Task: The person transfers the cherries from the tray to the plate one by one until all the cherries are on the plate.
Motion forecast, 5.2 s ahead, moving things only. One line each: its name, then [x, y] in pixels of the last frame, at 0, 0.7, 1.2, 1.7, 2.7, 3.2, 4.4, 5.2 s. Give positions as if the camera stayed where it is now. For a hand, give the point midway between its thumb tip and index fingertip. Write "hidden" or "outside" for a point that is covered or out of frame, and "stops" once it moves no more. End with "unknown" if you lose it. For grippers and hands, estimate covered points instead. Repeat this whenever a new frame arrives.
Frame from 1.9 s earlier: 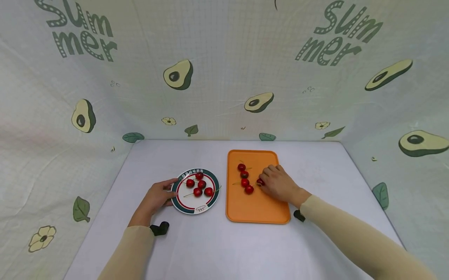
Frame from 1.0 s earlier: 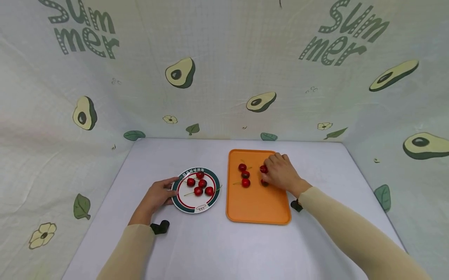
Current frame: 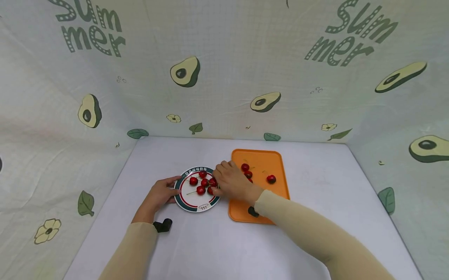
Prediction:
red cherry: [213, 182] [204, 197] [199, 200] stops
red cherry: [271, 179] [271, 179] [273, 178] [274, 178] [281, 174] [273, 169] [220, 172] [212, 180]
right hand: [214, 184] [206, 198] [248, 174] [276, 182] [285, 177] [278, 173] [223, 175] [216, 181]

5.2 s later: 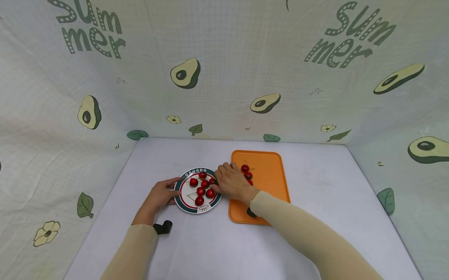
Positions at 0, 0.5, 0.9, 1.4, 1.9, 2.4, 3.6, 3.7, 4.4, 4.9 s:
red cherry: [250, 183] [250, 183] [250, 183] [248, 183] [246, 185] [247, 184] [217, 171] [215, 172] [211, 174] [208, 177]
right hand: [216, 182] [231, 174] [251, 169] [251, 185] [248, 187] [249, 185] [220, 173] [217, 174] [213, 176] [214, 176]

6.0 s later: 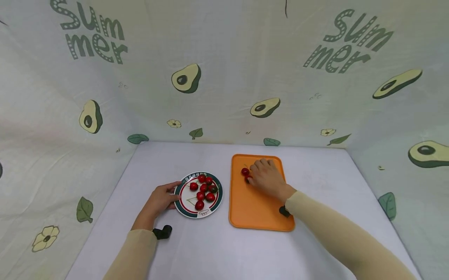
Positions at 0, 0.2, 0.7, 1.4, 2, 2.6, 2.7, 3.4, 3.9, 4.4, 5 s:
red cherry: [248, 179] [248, 179] [249, 179] [265, 179] [259, 176] [244, 174] [239, 174] [205, 181] [194, 186] [192, 190] [191, 194]
right hand: [252, 175] [252, 179] [251, 182] [269, 182] [264, 178] [247, 176] [242, 175] [207, 182] [196, 187] stops

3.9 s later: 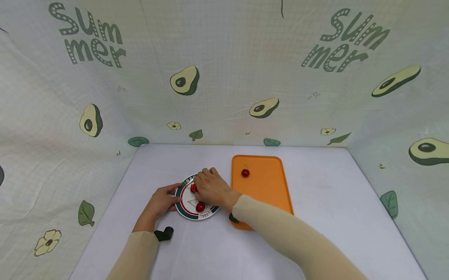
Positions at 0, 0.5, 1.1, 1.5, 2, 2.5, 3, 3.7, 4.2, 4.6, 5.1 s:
red cherry: [245, 173] [245, 173] [245, 173] [245, 173] [244, 173] [244, 173] [244, 173] [258, 174] [250, 175] [238, 181] [219, 200]
right hand: [196, 189] [194, 193] [195, 192] [209, 182] [240, 173] [247, 175] [248, 175] [263, 176] [254, 178] [241, 183] [222, 201]

